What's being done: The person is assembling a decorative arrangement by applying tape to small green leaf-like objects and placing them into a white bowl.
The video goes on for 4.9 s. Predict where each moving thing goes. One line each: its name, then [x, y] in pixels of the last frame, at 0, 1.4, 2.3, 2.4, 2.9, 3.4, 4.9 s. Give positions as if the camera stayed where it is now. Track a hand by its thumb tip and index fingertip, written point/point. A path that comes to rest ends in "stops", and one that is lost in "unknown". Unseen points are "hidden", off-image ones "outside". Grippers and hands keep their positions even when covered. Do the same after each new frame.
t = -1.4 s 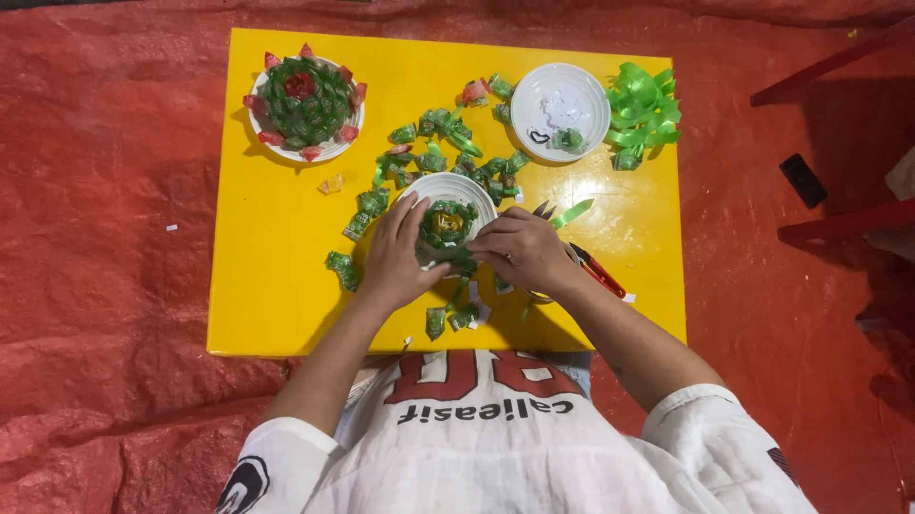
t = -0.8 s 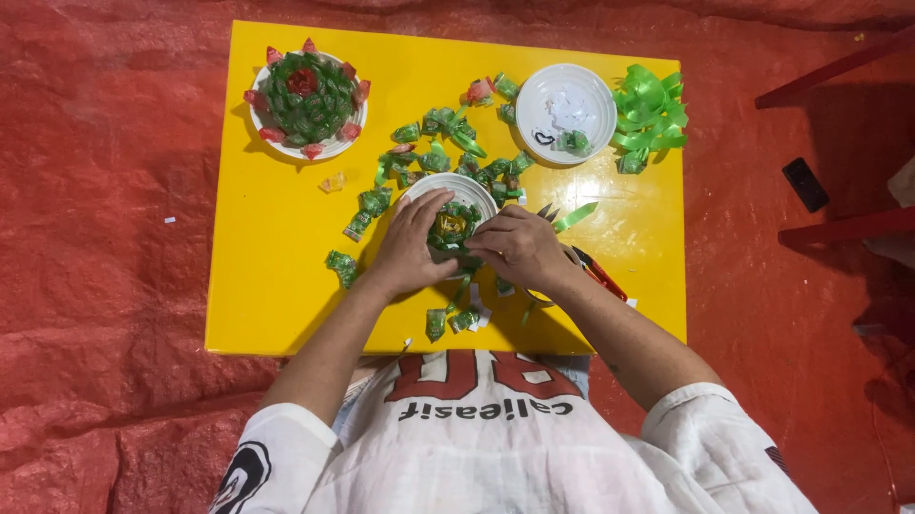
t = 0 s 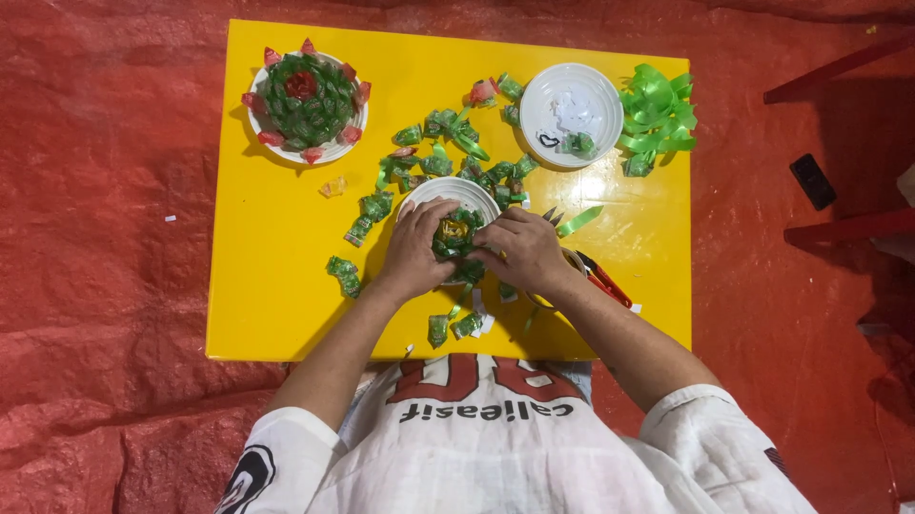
left hand: [454, 262]/[459, 204] [465, 264]/[446, 193] [465, 266]/[443, 191] [466, 269]/[441, 189] [462, 267]/[437, 204] [441, 261]/[436, 201] [465, 277]/[457, 200]
right hand: [471, 244]/[474, 239] [476, 250]/[478, 209] [475, 255]/[478, 213] [474, 260]/[482, 214] [492, 246]/[482, 195] [487, 246]/[477, 209] [495, 248]/[488, 219]

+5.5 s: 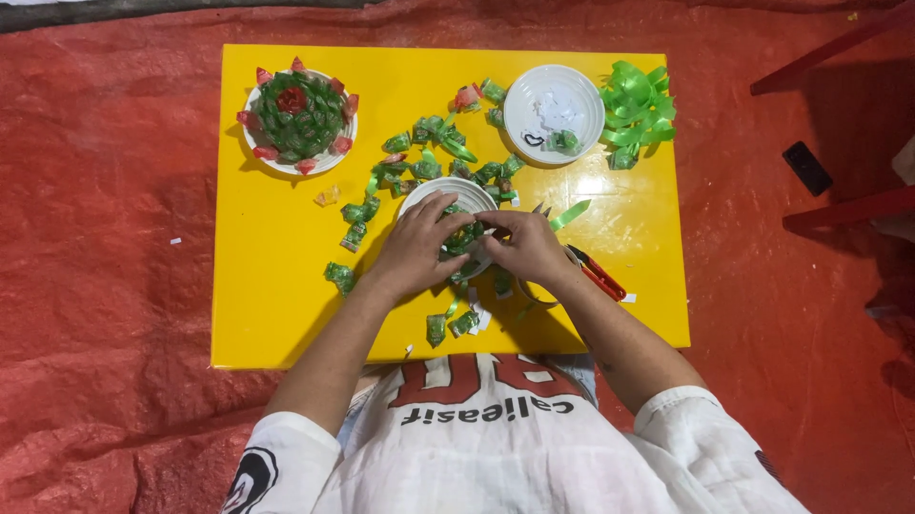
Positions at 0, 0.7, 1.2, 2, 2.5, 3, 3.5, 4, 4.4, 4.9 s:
folded green ribbon leaf: hidden hidden hidden [459, 280] [484, 269] [476, 281] [475, 277] [495, 265] [487, 274] [488, 276]
left hand: [463, 258]/[474, 219] [473, 272]/[471, 205] [468, 269]/[450, 200] [461, 296]/[451, 270] [456, 294]/[449, 274] [465, 294]/[464, 287] [458, 287]/[463, 291] [473, 313]/[479, 312] [467, 299]/[471, 296] [464, 298]/[467, 288]
right hand: [491, 240]/[480, 214] [490, 247]/[482, 205] [485, 242]/[479, 216] [475, 291]/[468, 266] [490, 274]/[484, 262] [486, 283]/[476, 273] [486, 280]/[478, 264] [500, 279]/[495, 252] [495, 288]/[492, 260] [489, 289]/[490, 266]

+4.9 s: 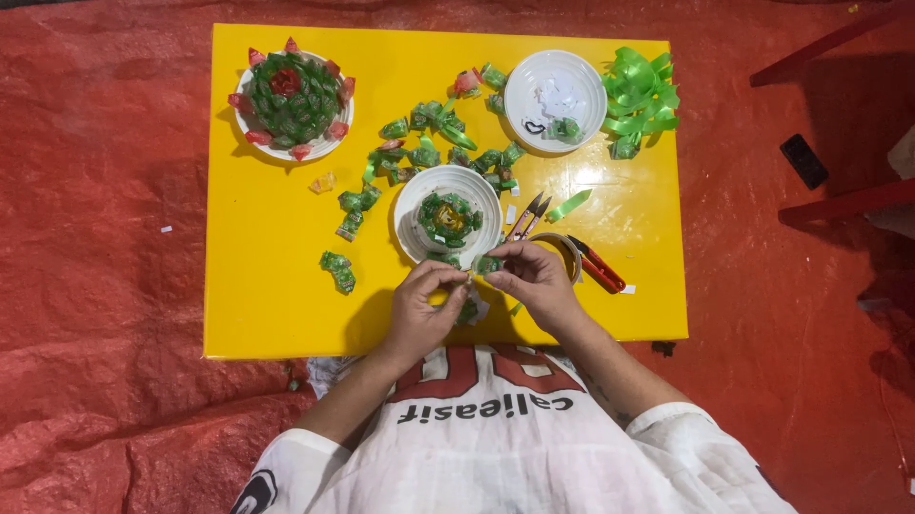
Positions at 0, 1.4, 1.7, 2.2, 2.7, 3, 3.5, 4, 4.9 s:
folded green ribbon leaf: [488, 266] [472, 236] [471, 232] [469, 228] [470, 227] [470, 229] hidden hidden hidden
white bowl with yellow-centered green ribbon flower: [448, 216] [449, 219] [448, 217] [446, 215] [449, 216] [449, 215] [453, 221] [457, 242] [457, 242]
left hand: [463, 289]/[466, 278] [463, 261]/[444, 178] [460, 258]/[450, 185] [462, 252]/[452, 186] [457, 249]/[453, 188] [457, 246]/[452, 187] [467, 257]/[444, 179] [397, 287]/[375, 265] [411, 307]/[407, 303]
right hand: [488, 279]/[489, 256] [482, 242]/[480, 236] [484, 233]/[479, 234] [479, 227]/[476, 224] [478, 233]/[480, 223] [478, 235]/[483, 223] [498, 238]/[508, 231] [531, 304]/[537, 302] [528, 325]/[532, 324]

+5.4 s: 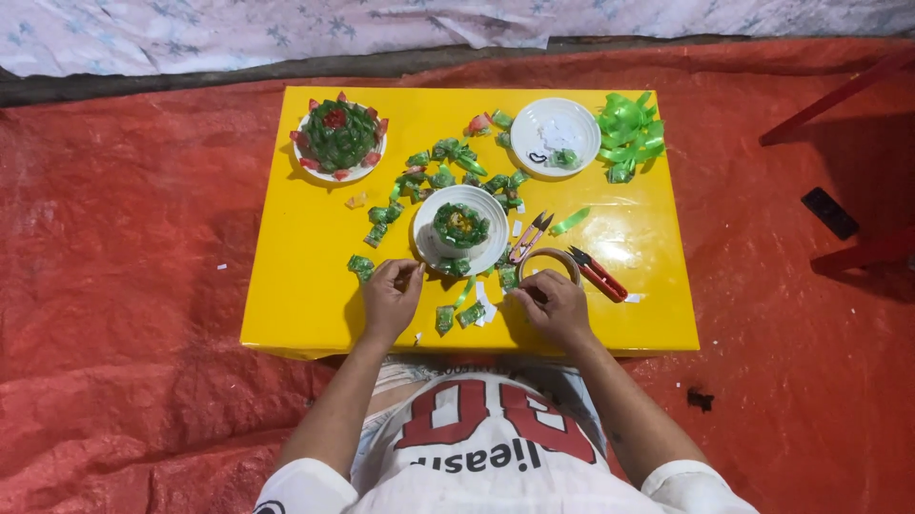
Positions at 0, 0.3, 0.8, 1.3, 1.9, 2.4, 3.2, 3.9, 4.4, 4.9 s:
left hand: [420, 268]/[419, 268] [418, 270]/[417, 270] [442, 265]/[417, 216] [449, 255]/[458, 200] [463, 257]/[455, 209] [460, 249]/[448, 186] [457, 185]/[466, 170] [451, 175]/[468, 171] [442, 174]/[439, 158] [415, 178]/[429, 156]
right hand: [517, 290]/[519, 287] [514, 289]/[519, 288] [493, 280]/[526, 210] [458, 261]/[470, 186] [460, 263]/[467, 182] [459, 257]/[479, 177] [455, 218]/[448, 192] [458, 170]/[450, 196] [453, 203]/[448, 173] [494, 203]/[465, 156]

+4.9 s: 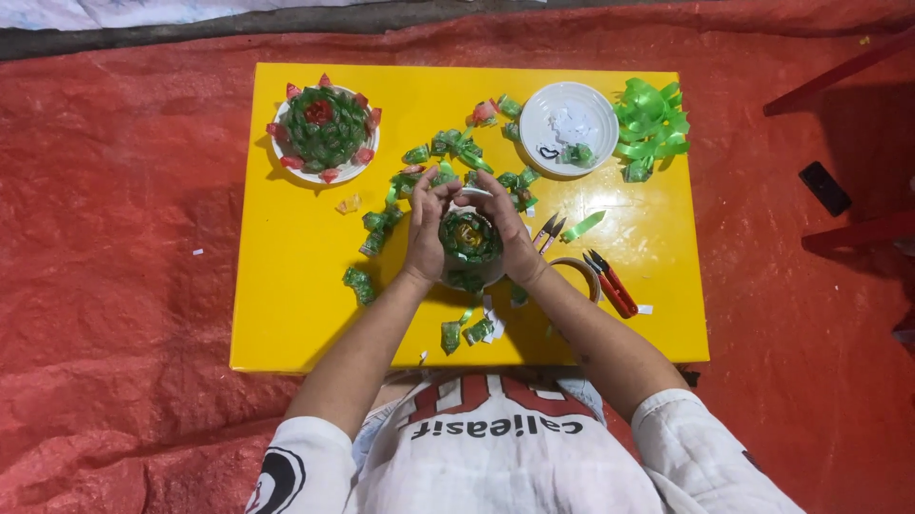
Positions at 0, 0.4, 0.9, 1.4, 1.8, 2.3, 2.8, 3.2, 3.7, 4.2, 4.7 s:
folded green ribbon leaf: [466, 281] [466, 281] [466, 281] [466, 281] [466, 281] [485, 275] [492, 273] [493, 276] [493, 273] [495, 280] [504, 265]
left hand: [424, 203]/[435, 165] [397, 194]/[423, 170] [420, 236]/[430, 233] [433, 253]/[440, 249] [440, 264]/[446, 261] [477, 295]/[474, 284] [489, 300]/[484, 283] [484, 305]/[478, 286] [471, 287]/[471, 272] [474, 292]/[476, 284] [453, 297]/[446, 295]
right hand: [516, 236]/[478, 169] [542, 207]/[499, 166] [489, 268]/[498, 258] [489, 275]/[497, 267] [491, 280]/[494, 271] [500, 277]/[501, 268] [504, 267]/[505, 262] [506, 271]/[499, 265] [497, 292]/[495, 266] [498, 284]/[493, 275] [504, 272]/[509, 258]

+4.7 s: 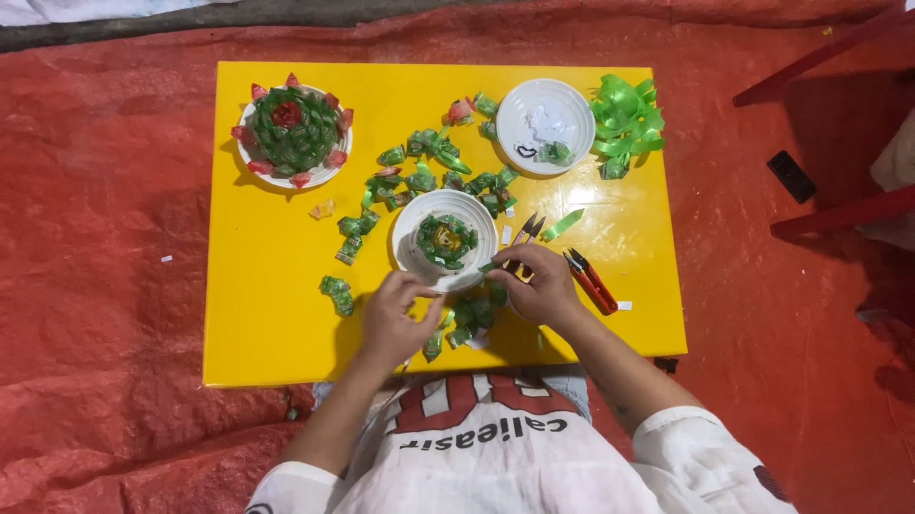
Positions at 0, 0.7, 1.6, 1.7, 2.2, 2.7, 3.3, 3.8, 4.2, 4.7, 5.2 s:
folded green ribbon leaf: [489, 267] [464, 253] [461, 246] [461, 246] [463, 247] [469, 249] stops
left hand: [437, 301]/[430, 299] [408, 280]/[394, 229] [455, 273]/[449, 214] [454, 272]/[449, 214] [457, 265]/[449, 211] [464, 272]/[441, 199] [462, 279]/[461, 221] [464, 277]/[460, 219] [465, 275]/[454, 203] [472, 266]/[443, 190] [458, 221]/[465, 223]
right hand: [489, 274]/[494, 260] [475, 253]/[469, 252] [464, 251]/[467, 250] [463, 251]/[468, 250] [472, 250]/[474, 245] [479, 255]/[479, 240] [478, 262]/[486, 259] stops

